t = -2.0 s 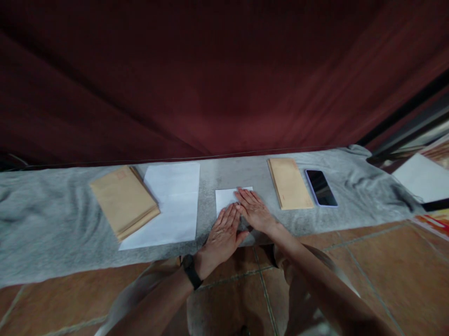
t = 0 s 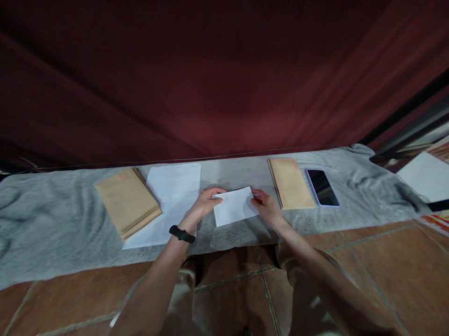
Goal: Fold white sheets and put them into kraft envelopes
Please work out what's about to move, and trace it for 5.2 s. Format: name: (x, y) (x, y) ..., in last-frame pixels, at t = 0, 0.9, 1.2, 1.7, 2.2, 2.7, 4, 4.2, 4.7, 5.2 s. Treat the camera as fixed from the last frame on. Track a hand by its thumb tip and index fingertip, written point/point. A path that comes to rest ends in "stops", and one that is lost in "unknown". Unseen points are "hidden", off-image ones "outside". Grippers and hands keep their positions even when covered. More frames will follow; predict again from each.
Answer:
folded white sheet: (235, 206) (235, 205) (234, 206) (235, 206) (235, 207) (235, 207) (239, 211) (238, 206) (240, 202) (243, 189)
left hand: (223, 201)/(226, 194) (245, 217)/(243, 200) (240, 216)/(238, 200) (231, 217)/(230, 200) (223, 214)/(220, 198) (222, 209)/(220, 197) (232, 212)/(246, 205) (238, 215)/(248, 209) (244, 219)/(254, 212) (234, 199)/(222, 178)
right hand: (252, 200)/(249, 193) (254, 203)/(251, 193) (246, 202)/(241, 192) (241, 211)/(238, 196) (247, 208)/(246, 193) (249, 205)/(244, 192) (249, 204)/(248, 206) (252, 202)/(249, 204) (254, 200)/(255, 203) (254, 194)/(257, 195)

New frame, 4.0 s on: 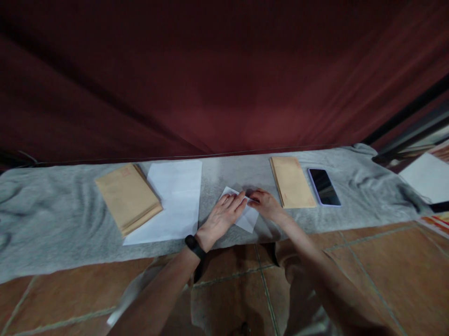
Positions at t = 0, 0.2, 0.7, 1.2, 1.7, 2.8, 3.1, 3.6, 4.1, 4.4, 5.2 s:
folded white sheet: (240, 209) (239, 203) (240, 200) (243, 187) (246, 187) (245, 203) (244, 203) (242, 209) (247, 210) stops
left hand: (233, 210)/(247, 203) (239, 213)/(249, 207) (245, 217)/(255, 210) (235, 197)/(224, 176) (229, 199)/(234, 192) (247, 214)/(243, 198) (238, 212)/(236, 196) (220, 206)/(217, 192) (138, 219)/(126, 212) (135, 217)/(130, 213) unknown
right hand: (250, 202)/(249, 204) (253, 200)/(250, 202) (255, 198)/(256, 201) (255, 192)/(258, 193) (257, 183)/(252, 189) (257, 193)/(255, 182) (239, 206)/(236, 194) stops

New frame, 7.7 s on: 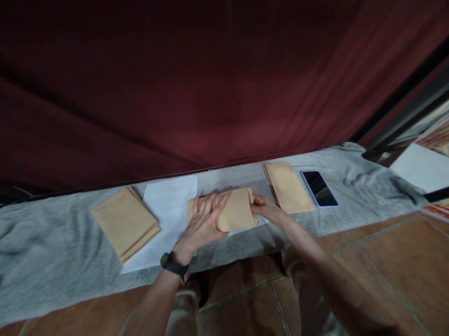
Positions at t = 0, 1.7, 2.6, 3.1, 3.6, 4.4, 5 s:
folded white sheet: (249, 223) (249, 223) (249, 223) (249, 223) (243, 216) (252, 200) (249, 204)
kraft envelope: (224, 212) (239, 224) (232, 221) (210, 213) (204, 211) (203, 211) (216, 210)
left hand: (226, 231)/(226, 195) (222, 234)/(237, 209) (223, 234)/(238, 208) (206, 226)/(208, 196) (201, 227)/(202, 196) (203, 226)/(202, 194) (216, 225)/(215, 193)

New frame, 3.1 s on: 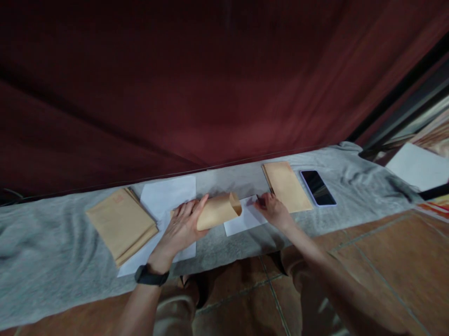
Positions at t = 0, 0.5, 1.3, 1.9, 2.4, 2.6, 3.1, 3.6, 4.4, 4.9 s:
folded white sheet: (244, 215) (244, 215) (255, 200) (251, 203) (255, 198) (257, 197) (259, 196) hidden hidden hidden
kraft envelope: (209, 213) (203, 212) (201, 211) (215, 210) (220, 210) (220, 209) (218, 207) (224, 197) (222, 194) (232, 196)
left hand: (205, 227)/(207, 195) (200, 227)/(201, 196) (201, 226)/(200, 194) (215, 225)/(214, 193) (221, 226)/(220, 193) (220, 224)/(219, 192) (219, 221)/(219, 191) (223, 212)/(213, 186) (228, 205)/(224, 200) (232, 210)/(225, 200)
right hand: (255, 204)/(259, 200) (253, 212)/(256, 207) (263, 199)/(266, 204) (246, 204)/(245, 211) unknown

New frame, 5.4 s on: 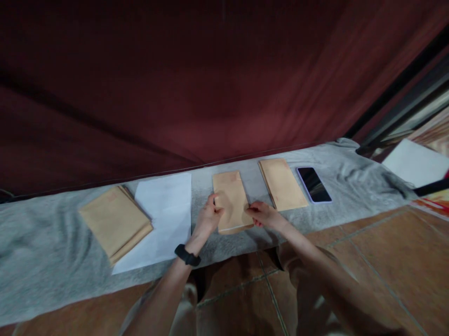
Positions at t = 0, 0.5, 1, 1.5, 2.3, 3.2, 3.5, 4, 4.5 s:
kraft envelope: (232, 201) (229, 201) (229, 199) (229, 199) (228, 200) (230, 190) stops
left hand: (223, 213)/(220, 198) (220, 212)/(219, 196) (221, 210)/(218, 195) (219, 209)/(218, 194) (224, 232)/(221, 200) (228, 216)/(223, 193) (228, 212)/(223, 192) (224, 207)/(224, 195) (221, 209)/(222, 200)
right hand: (246, 211)/(249, 216) (236, 207)/(231, 196) (236, 211)/(231, 198) (238, 227)/(231, 208) (240, 228)/(232, 212) (238, 220)/(231, 207) (238, 218)/(232, 207) (237, 216)/(231, 212) (236, 216)/(232, 214)

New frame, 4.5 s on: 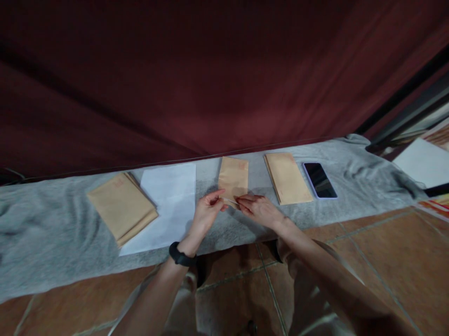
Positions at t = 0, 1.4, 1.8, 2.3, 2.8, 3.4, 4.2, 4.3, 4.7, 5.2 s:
kraft envelope: (233, 182) (236, 190) stops
left hand: (226, 200)/(226, 191) (228, 220)/(229, 210) (239, 202)/(239, 188) (240, 187)/(242, 176) (240, 176)/(240, 166) (241, 221)/(241, 200) (236, 219)/(240, 213) (236, 219)/(240, 214) (234, 215)/(240, 212) (234, 212)/(238, 209)
right hand: (240, 207)/(235, 205) (245, 208)/(241, 194) (242, 208)/(239, 193) (240, 220)/(240, 196) (251, 214)/(251, 194) (253, 218)/(251, 196) (256, 216)/(249, 205) (256, 216)/(249, 206) (256, 214)/(250, 209) (256, 208)/(252, 209)

